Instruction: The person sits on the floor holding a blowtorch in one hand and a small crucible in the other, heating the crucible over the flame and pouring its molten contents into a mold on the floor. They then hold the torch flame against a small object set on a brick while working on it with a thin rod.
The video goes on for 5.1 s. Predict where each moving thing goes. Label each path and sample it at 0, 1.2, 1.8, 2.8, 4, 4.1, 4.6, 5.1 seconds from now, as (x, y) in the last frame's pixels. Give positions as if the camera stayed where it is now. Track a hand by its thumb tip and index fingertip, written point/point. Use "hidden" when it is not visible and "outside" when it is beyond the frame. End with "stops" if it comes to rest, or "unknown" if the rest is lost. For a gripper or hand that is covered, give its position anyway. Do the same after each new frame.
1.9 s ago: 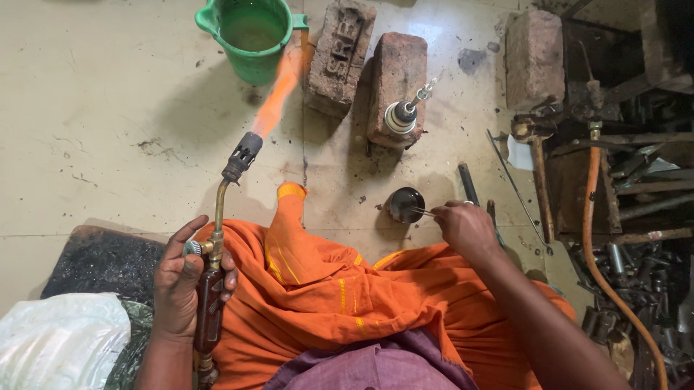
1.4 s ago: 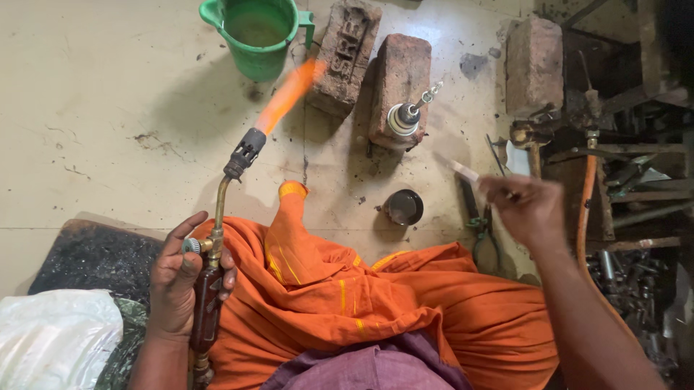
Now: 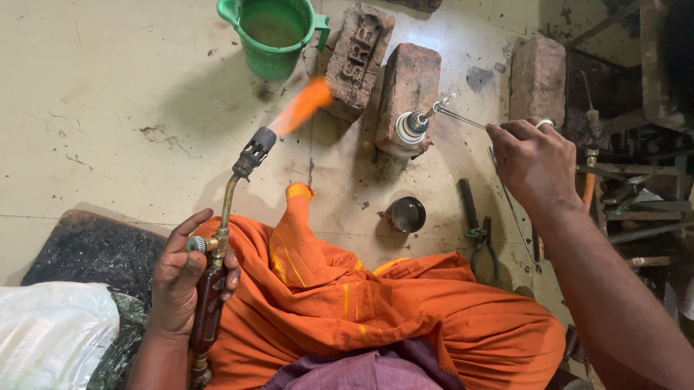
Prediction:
metal tweezers: (468, 120) (498, 155) (450, 220) (451, 65) (440, 71) (440, 69) (443, 216) (434, 237)
right hand: (496, 138)/(490, 129) (511, 176)/(514, 168) (463, 231)/(467, 223) (446, 90)/(459, 100) (445, 93)/(458, 95) (444, 95)/(460, 94) (465, 230)/(463, 222) (452, 248)/(446, 247)

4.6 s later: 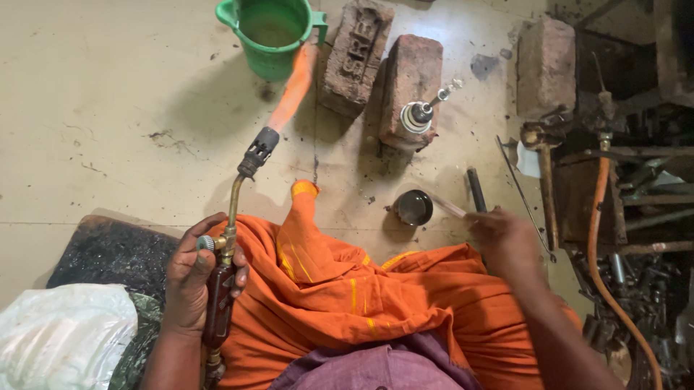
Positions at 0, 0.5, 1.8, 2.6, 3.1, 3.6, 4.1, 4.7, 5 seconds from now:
metal tweezers: (449, 207) (442, 229) (476, 110) (472, 110) (475, 110) (487, 159) (436, 223) (479, 129) (476, 111)
right hand: (471, 221)/(470, 212) (460, 239)/(454, 238) (502, 126)/(502, 125) (499, 125)/(494, 121) (502, 125)/(496, 119) (507, 175)/(510, 169) (445, 231)/(444, 224) (504, 150)/(504, 146) (498, 127)/(498, 125)

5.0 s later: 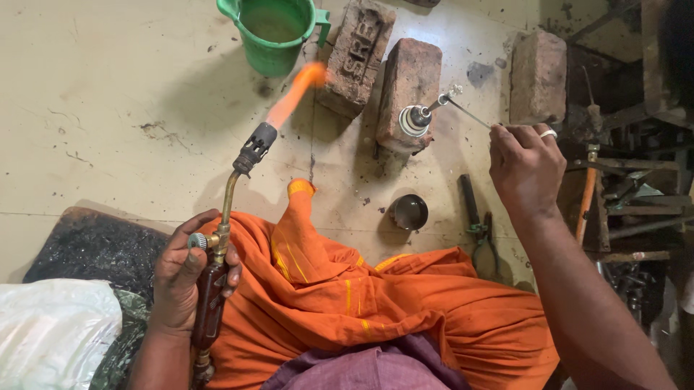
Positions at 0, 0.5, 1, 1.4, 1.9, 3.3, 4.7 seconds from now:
gas blowtorch with brass neck: (221, 235) (222, 236) (223, 235) (225, 240) (223, 242) (228, 215) (379, 215)
metal tweezers: (475, 117) (471, 118) (486, 138) (488, 230) (443, 233) hidden (498, 210)
small round grey tin: hidden hidden hidden hidden (560, 312) (540, 316) (457, 211)
left hand: (195, 252)/(216, 214) (196, 251)/(217, 214) (197, 251)/(217, 214) (201, 255)/(215, 215) (199, 254)/(214, 219) (215, 227)/(234, 196) (401, 230)/(391, 222)
right hand: (496, 134)/(496, 132) (495, 137)/(494, 133) (505, 162)/(509, 159) (502, 253)/(505, 249) (455, 245)/(453, 242) (544, 312)/(542, 330) (492, 217)/(497, 219)

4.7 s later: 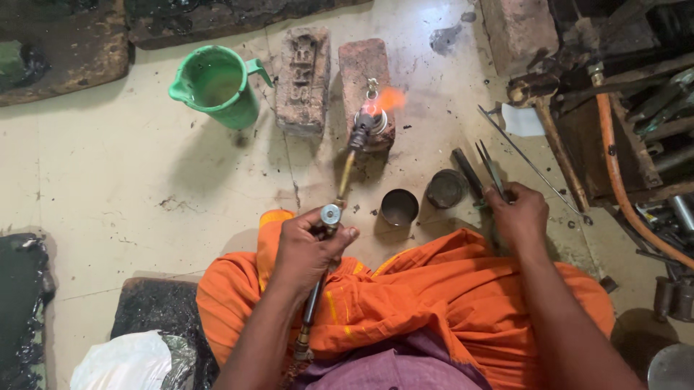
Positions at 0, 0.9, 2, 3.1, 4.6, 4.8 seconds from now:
gas blowtorch with brass neck: (332, 222) (314, 220) (300, 222) (300, 222) (297, 216) (297, 215)
metal tweezers: (492, 173) (491, 175) (478, 192) (471, 194) (409, 104) (402, 97)
left hand: (356, 230)/(348, 224) (322, 233)/(324, 206) (300, 237)/(286, 189) (300, 235)/(289, 191) (294, 233)/(281, 186) (294, 231)/(281, 185)
right hand: (484, 184)/(497, 183) (500, 189)/(503, 175) (504, 201)/(494, 203) (489, 202)/(485, 204) (449, 113)/(433, 107) (437, 104)/(424, 99)

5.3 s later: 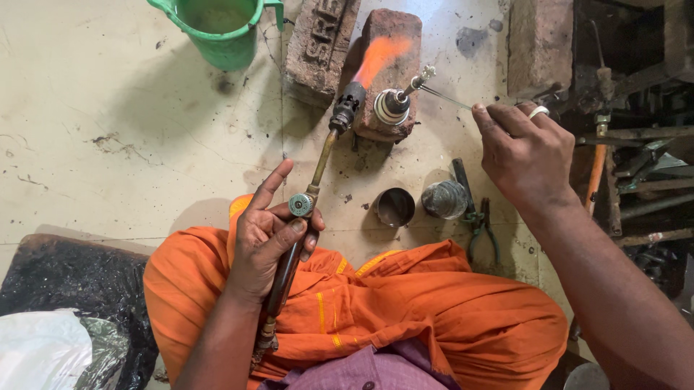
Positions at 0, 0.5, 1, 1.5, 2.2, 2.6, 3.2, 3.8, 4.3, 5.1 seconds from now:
gas blowtorch with brass neck: (307, 204) (306, 204) (306, 204) (334, 214) (363, 225) (380, 253) (375, 248) (374, 247) (373, 246) (370, 236)
metal tweezers: (452, 100) (452, 101) (453, 101) (433, 206) (381, 252) hidden hidden hidden hidden (395, 275)
left hand: (303, 225)/(289, 162) (301, 225)/(291, 163) (301, 225)/(292, 163) (341, 237)/(322, 170) (373, 251)/(338, 178) (387, 263)/(333, 189) (377, 252)/(328, 183) (379, 255)/(323, 182) (378, 253)/(324, 181) (378, 259)/(324, 182)
right hand: (487, 119)/(475, 109) (488, 121)/(476, 110) (489, 117)/(478, 109) (449, 223)/(448, 225) (391, 284)/(408, 242) (365, 244)/(397, 232) (358, 236)/(381, 223) (354, 235)/(377, 221) (354, 237)/(377, 221) (341, 332)/(371, 251)

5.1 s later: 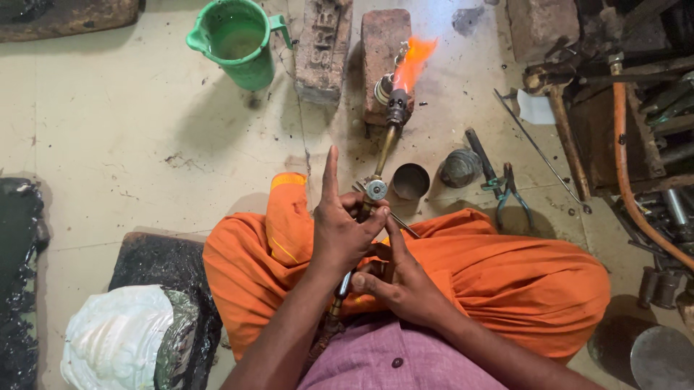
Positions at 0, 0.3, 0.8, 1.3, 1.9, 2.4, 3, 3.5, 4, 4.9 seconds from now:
gas blowtorch with brass neck: (374, 193) (374, 188) (365, 186) (362, 190) (364, 189) (366, 189) (366, 190) (365, 188) (363, 191) (354, 197)
left hand: (383, 211)/(326, 149) (386, 207)/(330, 146) (382, 206)/(334, 142) (387, 183)/(359, 164) (375, 158)/(354, 180) (379, 161)/(358, 181) (383, 161)/(359, 182) (379, 159)/(358, 181) (389, 183)/(353, 183) (352, 230)/(360, 222)
right hand: (359, 279)/(383, 212) (344, 282)/(381, 199) (341, 281)/(377, 196) (336, 279)/(353, 212) (339, 280)/(360, 202) (341, 282)/(361, 203) (341, 282)/(366, 199) (340, 281)/(365, 198) (335, 283)/(350, 215) (334, 285)/(357, 209)

